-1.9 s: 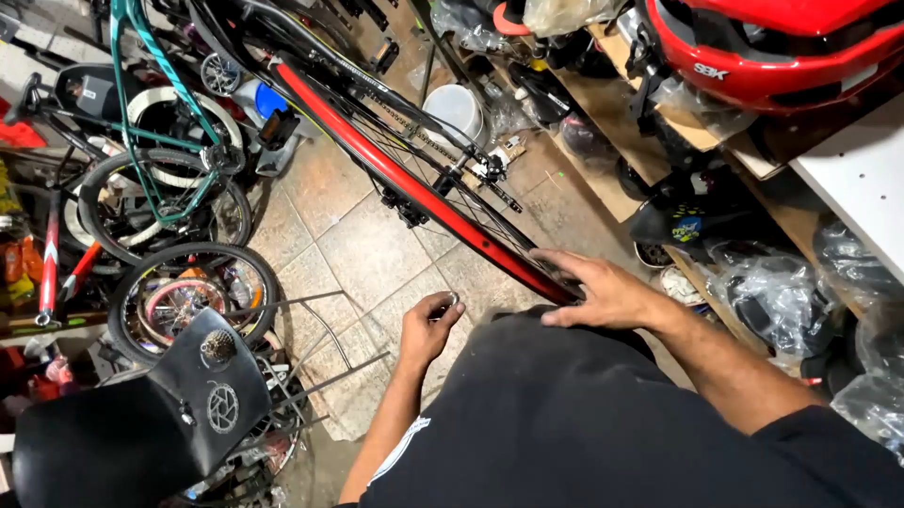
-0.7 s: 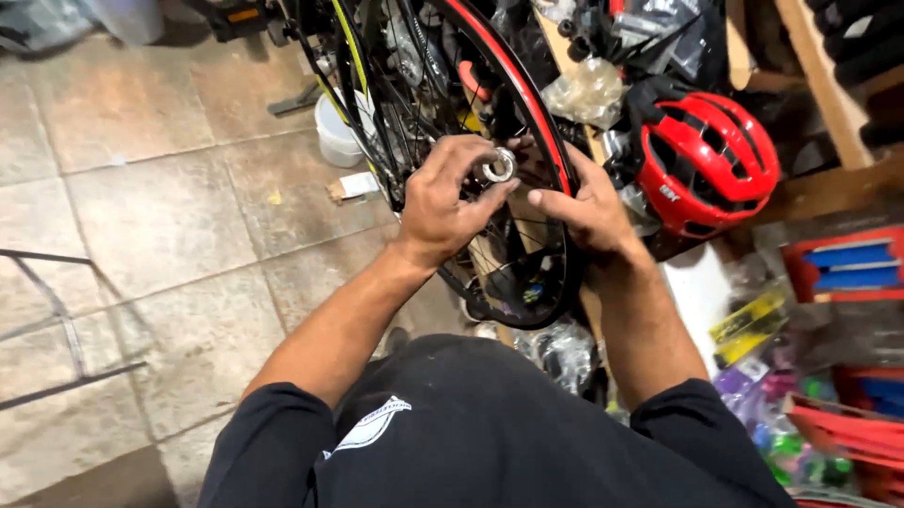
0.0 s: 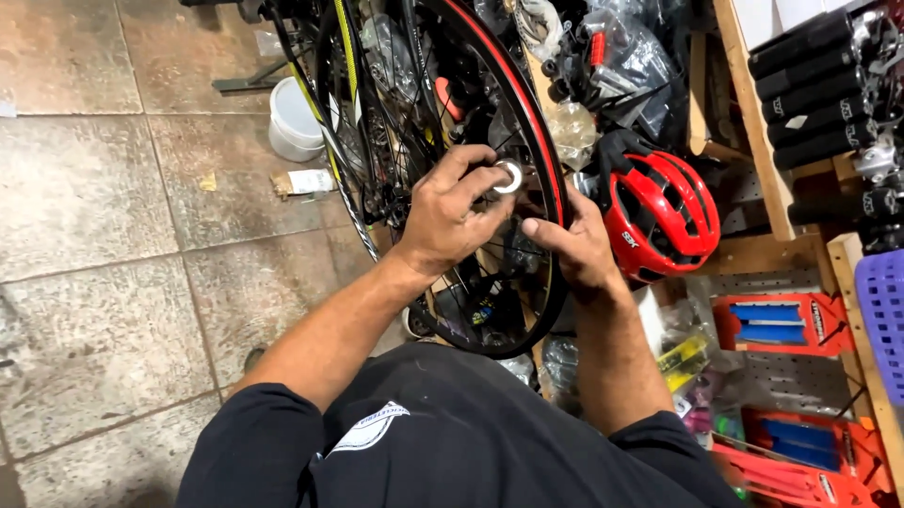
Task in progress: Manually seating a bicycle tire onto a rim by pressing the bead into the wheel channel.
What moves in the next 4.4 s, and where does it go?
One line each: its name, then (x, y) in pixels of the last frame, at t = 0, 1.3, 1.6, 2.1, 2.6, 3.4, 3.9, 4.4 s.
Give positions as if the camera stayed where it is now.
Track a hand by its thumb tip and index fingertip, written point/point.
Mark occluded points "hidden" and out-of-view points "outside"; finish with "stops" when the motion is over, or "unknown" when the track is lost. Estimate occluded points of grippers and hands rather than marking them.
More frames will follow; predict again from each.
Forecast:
black bicycle wheel with red rim tape: (459, 158) (449, 149) (445, 153) (441, 162) (448, 163) stops
round silver spoke wrench: (506, 176) (515, 172) (515, 176) (515, 195) (515, 217) (520, 175) (514, 174) (513, 182)
left hand: (513, 196)/(508, 184) (521, 182)/(507, 171) (513, 199)/(516, 187) (497, 199)/(513, 188) (510, 245)/(508, 227) (521, 195)/(526, 174) (521, 183)/(509, 169) (512, 194)/(511, 159)
right hand: (516, 228)/(525, 201) (519, 209)/(552, 153) (522, 215)/(561, 142) (522, 251)/(550, 187) (514, 216)/(515, 166) (518, 218)/(523, 182) (523, 215)/(555, 165) (534, 240)/(558, 158)

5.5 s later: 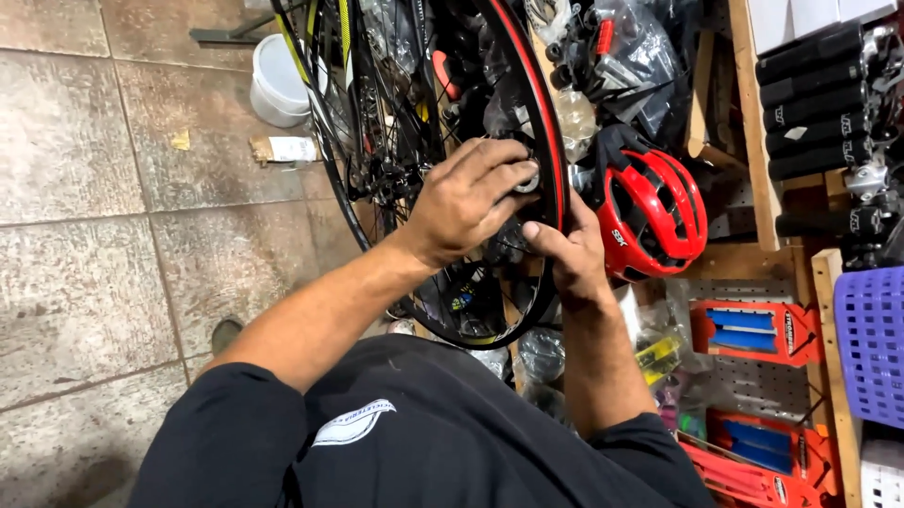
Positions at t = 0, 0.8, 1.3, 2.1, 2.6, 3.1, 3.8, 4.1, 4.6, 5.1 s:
black bicycle wheel with red rim tape: (455, 152) (459, 147) (463, 146) (456, 161) (451, 162) (452, 172) (459, 170) (458, 182) stops
round silver spoke wrench: (525, 176) (520, 171) (507, 190) (522, 177) (510, 171) (505, 185) (505, 189) (496, 210) (498, 163) (506, 172)
left hand: (525, 193)/(536, 173) (519, 185)/(524, 179) (488, 197)/(497, 188) (514, 198)/(526, 166) (500, 190)/(504, 168) (499, 192)/(497, 170) (494, 212)/(502, 204) (487, 232)/(491, 212) (495, 184)/(499, 143) (510, 198)/(512, 151)
right hand: (519, 231)/(525, 196) (524, 218)/(563, 142) (509, 256)/(539, 177) (522, 238)/(525, 202) (521, 225)/(557, 156) (518, 241)/(546, 157) (515, 262)/(554, 181) (515, 193)/(513, 154) (507, 223)/(514, 159) (511, 241)/(513, 194)

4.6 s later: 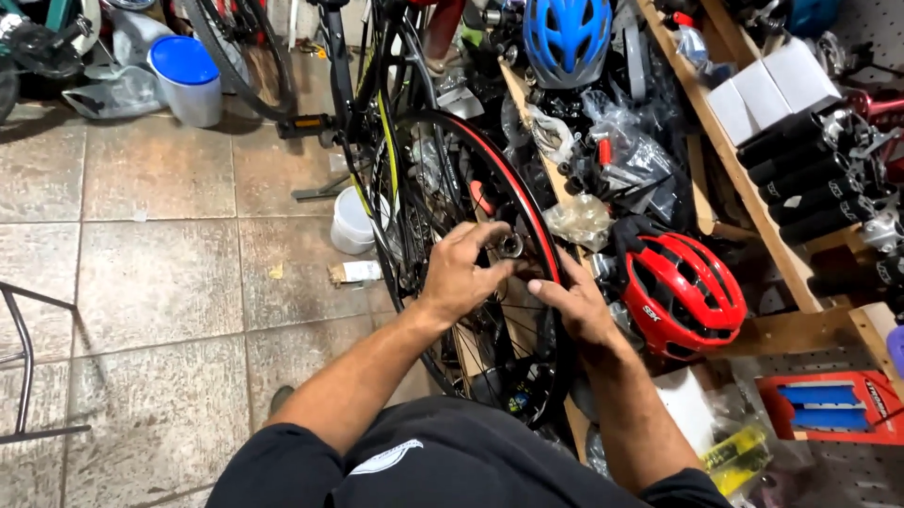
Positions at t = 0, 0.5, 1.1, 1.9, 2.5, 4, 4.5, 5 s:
black bicycle wheel with red rim tape: (477, 268) (477, 268) (483, 262) (478, 254) (476, 246) (475, 235) (477, 238) (473, 242)
left hand: (509, 262)/(507, 230) (520, 271)/(518, 235) (522, 261)/(515, 233) (529, 256)/(505, 240) (495, 250)/(496, 236) (508, 248)/(510, 219) (519, 264)/(516, 248) (501, 254)/(515, 246)
right hand: (519, 289)/(520, 241) (528, 306)/(526, 269) (526, 292)/(522, 254) (525, 282)/(536, 237) (522, 294)/(536, 222) (531, 292)/(541, 236) (530, 283)/(554, 221) (524, 312)/(541, 248)

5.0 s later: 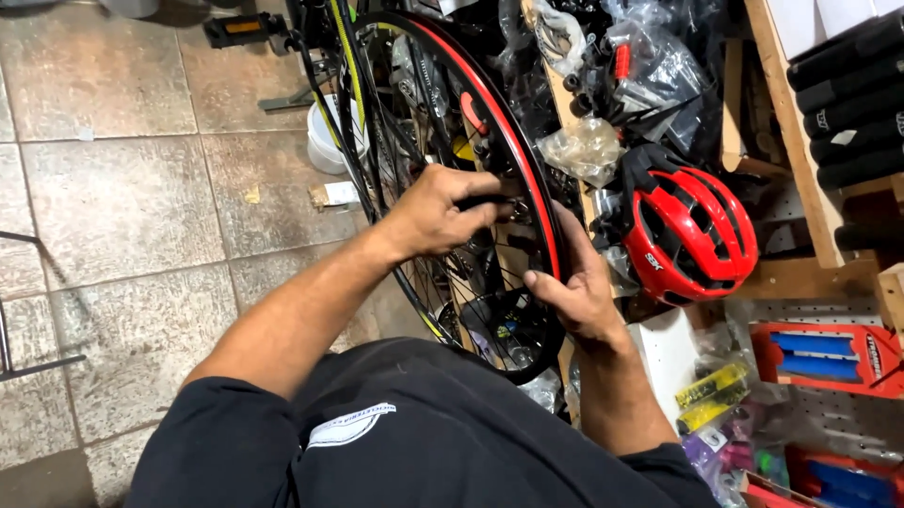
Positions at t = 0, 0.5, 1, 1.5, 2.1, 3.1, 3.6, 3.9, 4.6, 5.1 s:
black bicycle wheel with red rim tape: (463, 195) (461, 184) (455, 182) (463, 187) (284, 277) (471, 226) (487, 213) (480, 213) (474, 206) (470, 204)
round silver spoke wrench: (511, 209) (511, 233) (500, 168) (504, 174) hidden hidden (516, 166) (509, 171) (491, 138) (498, 132)
left hand: (498, 211)/(515, 202) (507, 256)/(505, 235) (504, 193)/(501, 161) (504, 195)/(505, 167) (254, 289)/(234, 266) (488, 188)/(497, 146) (509, 177)/(515, 145) (503, 198)/(506, 174) (501, 163)/(491, 121) (498, 157)/(487, 115)
right hand: (521, 279)/(546, 203) (523, 277)/(547, 203) (516, 242)/(515, 167) (519, 251)/(516, 177) (341, 301)/(259, 239) (507, 257)/(521, 158) (540, 244)/(534, 168) (537, 244)/(529, 166) (527, 272)/(534, 200) (542, 271)/(546, 207)

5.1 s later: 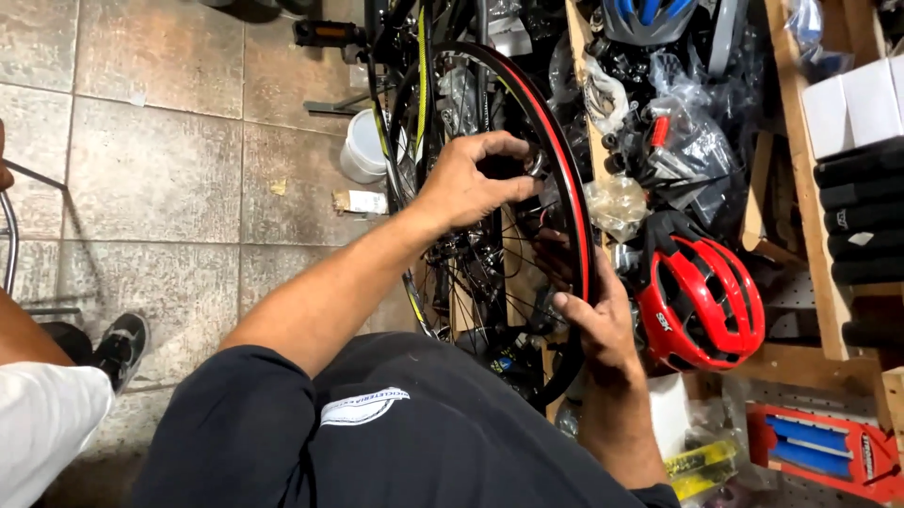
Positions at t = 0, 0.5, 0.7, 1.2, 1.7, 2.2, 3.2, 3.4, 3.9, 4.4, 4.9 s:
black bicycle wheel with red rim tape: (497, 226) (494, 229) (515, 237) (504, 248) (510, 251) (512, 242) (495, 235) (504, 234) (521, 240) (528, 235) (527, 234)
round silver spoke wrench: (535, 165) (532, 174) (553, 195) (542, 216) (545, 216) (539, 231) (535, 171) (539, 174) (552, 207) stops
left hand: (532, 187)/(527, 149) (536, 196)/(536, 161) (566, 223)/(557, 192) (542, 249)/(544, 207) (535, 223)/(556, 197) (531, 247)/(537, 219) (541, 194)/(534, 154) (536, 196)/(538, 153) (546, 214)/(546, 202) (553, 225)/(561, 173) (540, 214)/(552, 181)
right hand: (554, 300)/(567, 241) (527, 308)/(562, 250) (577, 266)/(588, 217) (560, 276)/(592, 205) (560, 294)/(585, 219) (554, 284)/(561, 228) (546, 315)/(575, 259) (549, 310)/(573, 253) (561, 264)/(573, 217) (566, 282)/(586, 199) (560, 273)/(572, 207)

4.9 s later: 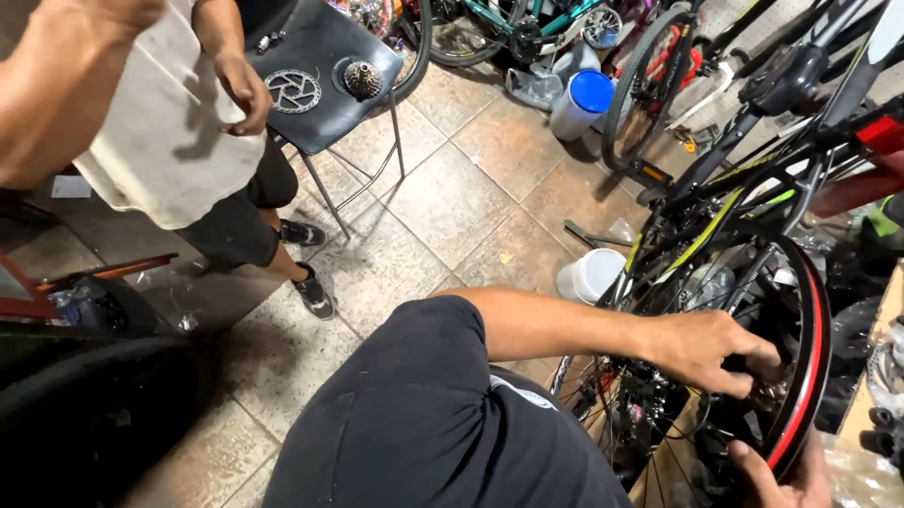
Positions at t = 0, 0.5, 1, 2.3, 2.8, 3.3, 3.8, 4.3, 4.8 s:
black bicycle wheel with red rim tape: (723, 388) (715, 369) (703, 367) (724, 382) (713, 381) (694, 369) (683, 377) (712, 378) (714, 375)
round silver spoke wrench: (767, 382) (754, 337) (771, 333) (779, 389) (753, 384) (759, 322) (760, 323) (752, 361) (692, 383)
left hand: (749, 381)/(780, 367) (754, 365)/(764, 326) (761, 350)/(777, 320) (760, 400)/(790, 365) (733, 395)/(745, 381) (758, 346)/(761, 313) (756, 342)/(763, 314) (755, 389)/(766, 357) (695, 394)/(700, 392)
right hand: (737, 444)/(789, 399) (695, 444)/(752, 409) (694, 453)/(746, 417) (740, 468)/(805, 405) (728, 455)/(776, 397) (681, 444)/(758, 403) (687, 471)/(747, 421) (718, 438)/(783, 409) (707, 438)/(789, 422)

